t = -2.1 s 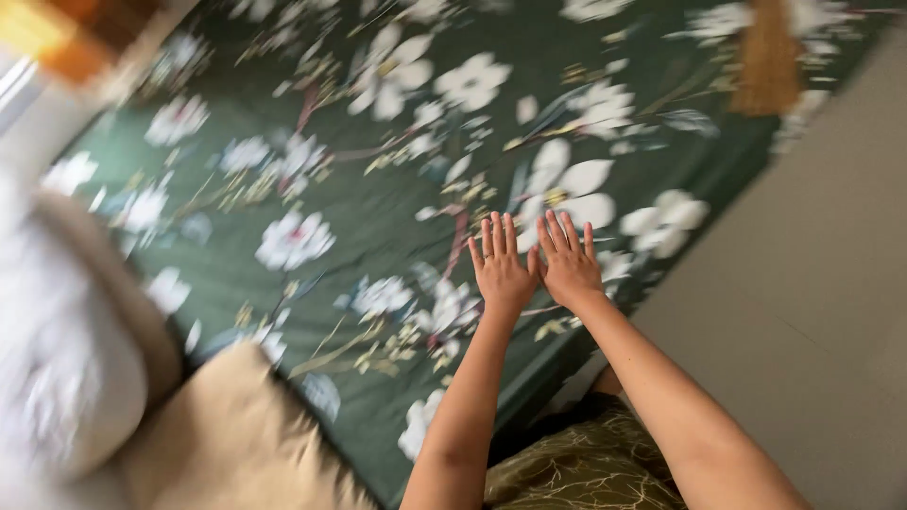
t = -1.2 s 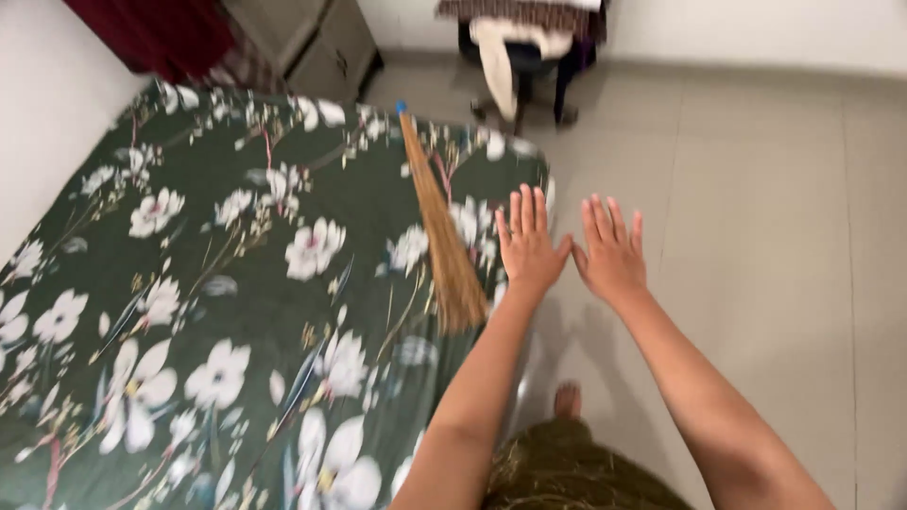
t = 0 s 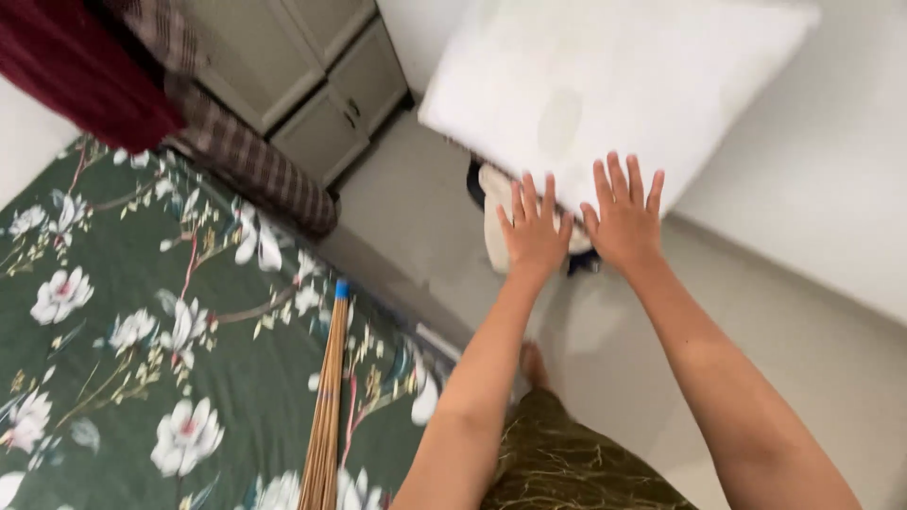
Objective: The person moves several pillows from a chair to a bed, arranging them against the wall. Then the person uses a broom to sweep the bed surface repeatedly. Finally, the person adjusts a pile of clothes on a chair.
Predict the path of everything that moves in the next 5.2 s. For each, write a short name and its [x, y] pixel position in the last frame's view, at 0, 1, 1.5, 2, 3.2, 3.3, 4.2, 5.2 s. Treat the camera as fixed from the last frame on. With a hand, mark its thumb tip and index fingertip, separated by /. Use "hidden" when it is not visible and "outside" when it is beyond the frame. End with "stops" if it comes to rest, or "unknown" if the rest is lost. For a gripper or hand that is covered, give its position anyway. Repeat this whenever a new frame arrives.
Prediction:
white pillow: [609, 88] [588, 109] [468, 207] outside outside outside outside outside
left hand: [572, 212]/[546, 176] [498, 130]/[493, 160] [409, 282]/[409, 300] outside outside outside outside outside
right hand: [581, 203]/[598, 161] outside [445, 118]/[454, 109] [345, 473]/[344, 445] outside outside outside outside

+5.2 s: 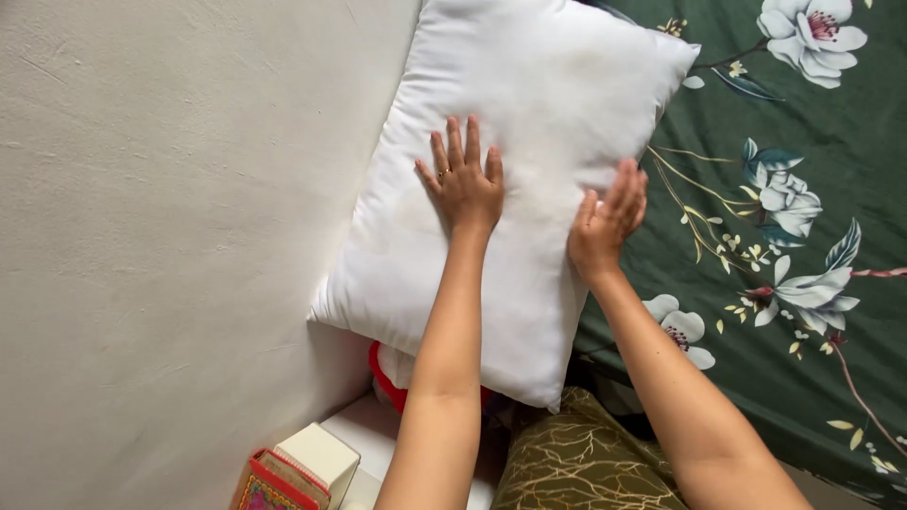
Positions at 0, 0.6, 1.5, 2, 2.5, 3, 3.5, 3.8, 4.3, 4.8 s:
white pillow: [503, 191] [804, 223] stops
left hand: [495, 152]/[472, 119] [811, 232]/[818, 175] outside unknown
right hand: [589, 193]/[624, 161] [790, 243]/[854, 206] outside unknown

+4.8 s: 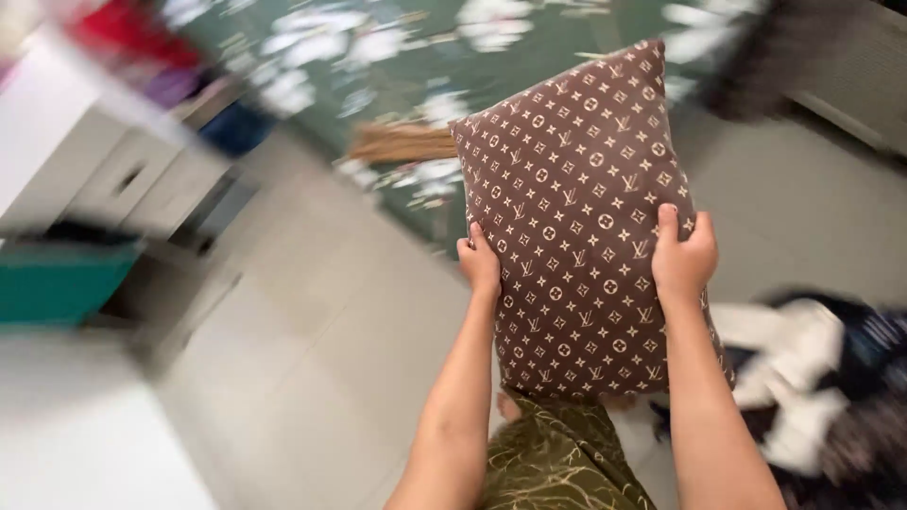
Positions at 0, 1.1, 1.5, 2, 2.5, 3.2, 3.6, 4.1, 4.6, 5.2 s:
brown monogram pillow: [581, 234] [291, 212] [195, 153] [97, 45] outside outside outside outside outside hidden
left hand: [474, 226]/[481, 244] [149, 245]/[176, 258] [46, 162]/[73, 184] outside outside outside outside outside [250, 50]/[267, 19] [355, 232]/[392, 215]
right hand: [664, 205]/[678, 226] [308, 143]/[325, 158] [211, 83]/[229, 98] outside/[133, 6] outside outside outside outside [267, 60]/[286, 40] [352, 235]/[373, 255]

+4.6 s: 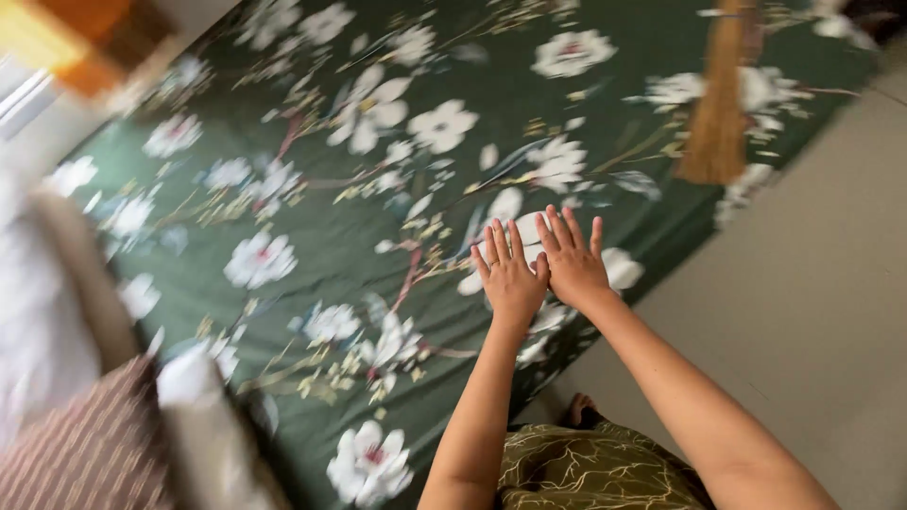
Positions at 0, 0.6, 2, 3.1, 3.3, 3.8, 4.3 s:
stick broom with blue handle cap: [720, 92] [720, 92] [720, 92] [721, 64] [734, 51] [876, 115] [802, 91]
left hand: [544, 258]/[512, 226] [880, 152]/[865, 106] outside [784, 20]/[769, 53] outside/[789, 23] outside/[890, 43] [876, 3]/[849, 17]
right hand: [534, 265]/[539, 218] [873, 165]/outside outside [768, 33]/[739, 27] [790, 23]/[758, 23] outside/[871, 83] [857, 46]/[817, 67]

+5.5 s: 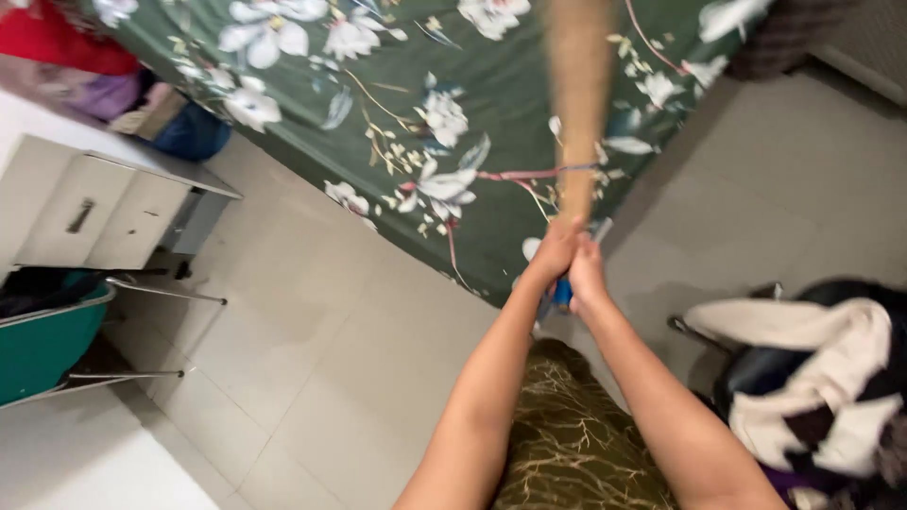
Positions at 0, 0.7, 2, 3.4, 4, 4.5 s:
stick broom with blue handle cap: [578, 135] [693, 233] [321, 294] [165, 180] [138, 131] [82, 87]
left hand: [579, 214]/[584, 216] [619, 273]/[603, 270] [384, 306]/[391, 306] [247, 200]/[256, 216] [214, 158]/[228, 171] [176, 125]/[193, 138]
right hand: [551, 228]/[553, 220] [650, 322]/[634, 312] [408, 287]/[410, 280] [236, 199]/[248, 199] [198, 165]/[213, 170] [129, 126]/[149, 132]

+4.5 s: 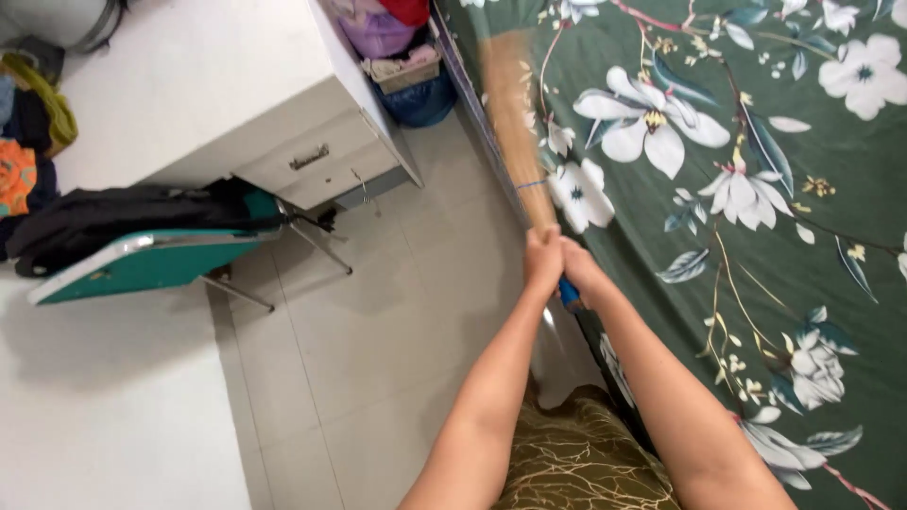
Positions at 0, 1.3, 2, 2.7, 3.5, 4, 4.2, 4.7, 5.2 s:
stick broom with blue handle cap: [524, 163] [478, 36] [467, 8] outside [759, 44] outside [851, 101] [825, 91] [832, 135]
left hand: [556, 227]/[541, 229] [514, 101]/[504, 113] [512, 62]/[496, 81] [567, 20]/[548, 38] [719, 86]/[707, 95] [753, 36]/[731, 48] [792, 127]/[767, 136] [772, 151]/[748, 154] [786, 191]/[757, 197]
right hand: [547, 237]/[543, 236] [495, 82]/[496, 96] [514, 60]/[513, 71] [582, 30]/[579, 47] [680, 116]/[678, 125] [723, 75]/[727, 75] [750, 122]/[769, 135] [747, 159]/[759, 159] [751, 245]/[765, 239]

